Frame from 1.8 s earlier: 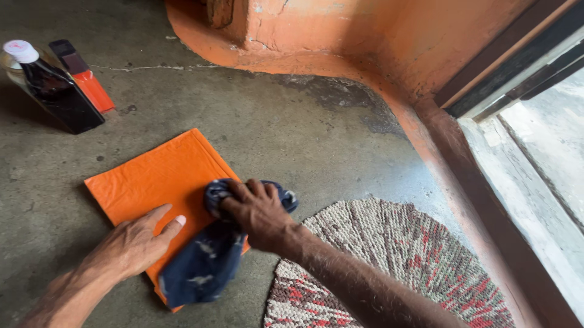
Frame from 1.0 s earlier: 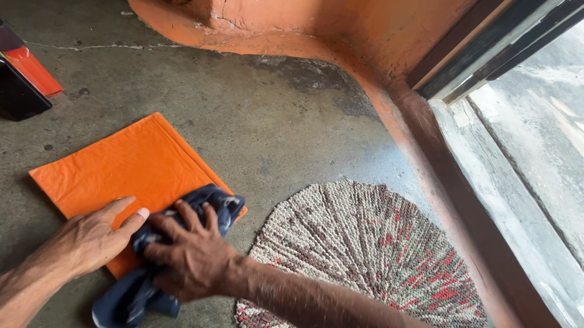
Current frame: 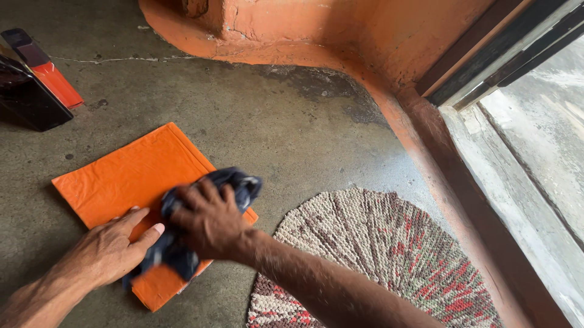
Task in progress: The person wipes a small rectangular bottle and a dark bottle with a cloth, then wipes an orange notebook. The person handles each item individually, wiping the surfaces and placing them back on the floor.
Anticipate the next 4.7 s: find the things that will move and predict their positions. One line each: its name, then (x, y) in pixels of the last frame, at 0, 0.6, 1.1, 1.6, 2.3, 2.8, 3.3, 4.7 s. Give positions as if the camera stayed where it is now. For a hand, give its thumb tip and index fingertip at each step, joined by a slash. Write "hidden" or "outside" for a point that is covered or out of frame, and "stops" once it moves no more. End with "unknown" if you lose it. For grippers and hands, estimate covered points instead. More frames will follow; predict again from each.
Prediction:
dark blue patterned cloth: (190, 219) (178, 201) (183, 167) (145, 178) (121, 191) (111, 173) (109, 168) (145, 244)
left hand: (156, 232)/(141, 214) (142, 241)/(138, 216) (133, 243)/(138, 213) (129, 246)/(140, 213) (130, 249)/(139, 223) (133, 248)/(144, 212) (133, 249)/(146, 211) (142, 219)/(111, 183)
right hand: (185, 244)/(169, 215) (170, 220)/(158, 197) (171, 189)/(155, 165) (152, 200)/(129, 179) (127, 216)/(106, 195) (126, 192)/(107, 170) (119, 185)/(103, 160) (143, 239)/(157, 201)

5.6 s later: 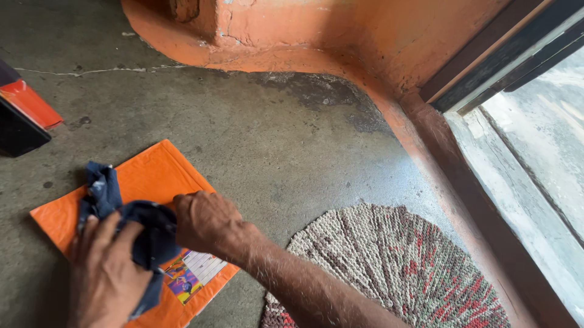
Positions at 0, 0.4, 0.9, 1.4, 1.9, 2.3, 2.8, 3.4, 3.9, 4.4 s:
dark blue patterned cloth: (135, 232) (140, 213) (131, 181) (100, 275) outside stops
orange notebook: (146, 233) (146, 233) (146, 233) (146, 233) (146, 233) (145, 242) (154, 193) (185, 225) (191, 214) (205, 170)
left hand: (155, 254)/(139, 219) (169, 263)/(148, 232) (141, 208)/(132, 182) (103, 287)/(84, 252) (130, 293)/(97, 252) (160, 264)/(136, 231) (115, 199)/(128, 153) (111, 230)/(132, 223) (180, 282)/(156, 234) (203, 261)/(172, 204)
right hand: (184, 214)/(186, 215) (186, 240)/(188, 229) (185, 237)/(182, 224) (189, 236)/(183, 209) (181, 238)/(218, 200) (197, 208)/(208, 207) (140, 203)/(148, 156) (122, 271)/(136, 237) (180, 295)/(154, 243) (203, 255)/(178, 199)

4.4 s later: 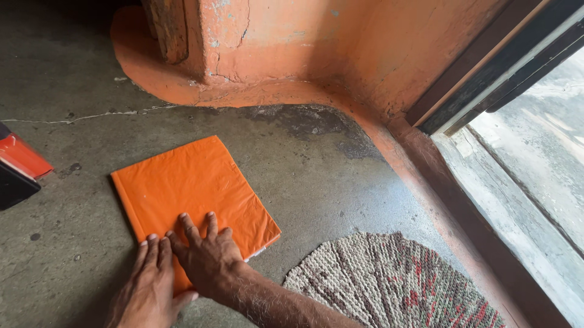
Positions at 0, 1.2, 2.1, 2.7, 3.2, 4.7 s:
orange notebook: (192, 206) (191, 160) (197, 145) (185, 160) stops
left hand: (195, 296)/(162, 239) (176, 244)/(176, 219) (186, 247)/(188, 207) (104, 314)/(101, 281) outside outside
right hand: (193, 291)/(168, 235) (196, 235)/(195, 222) (201, 224)/(190, 197) (114, 299)/(103, 256) outside outside

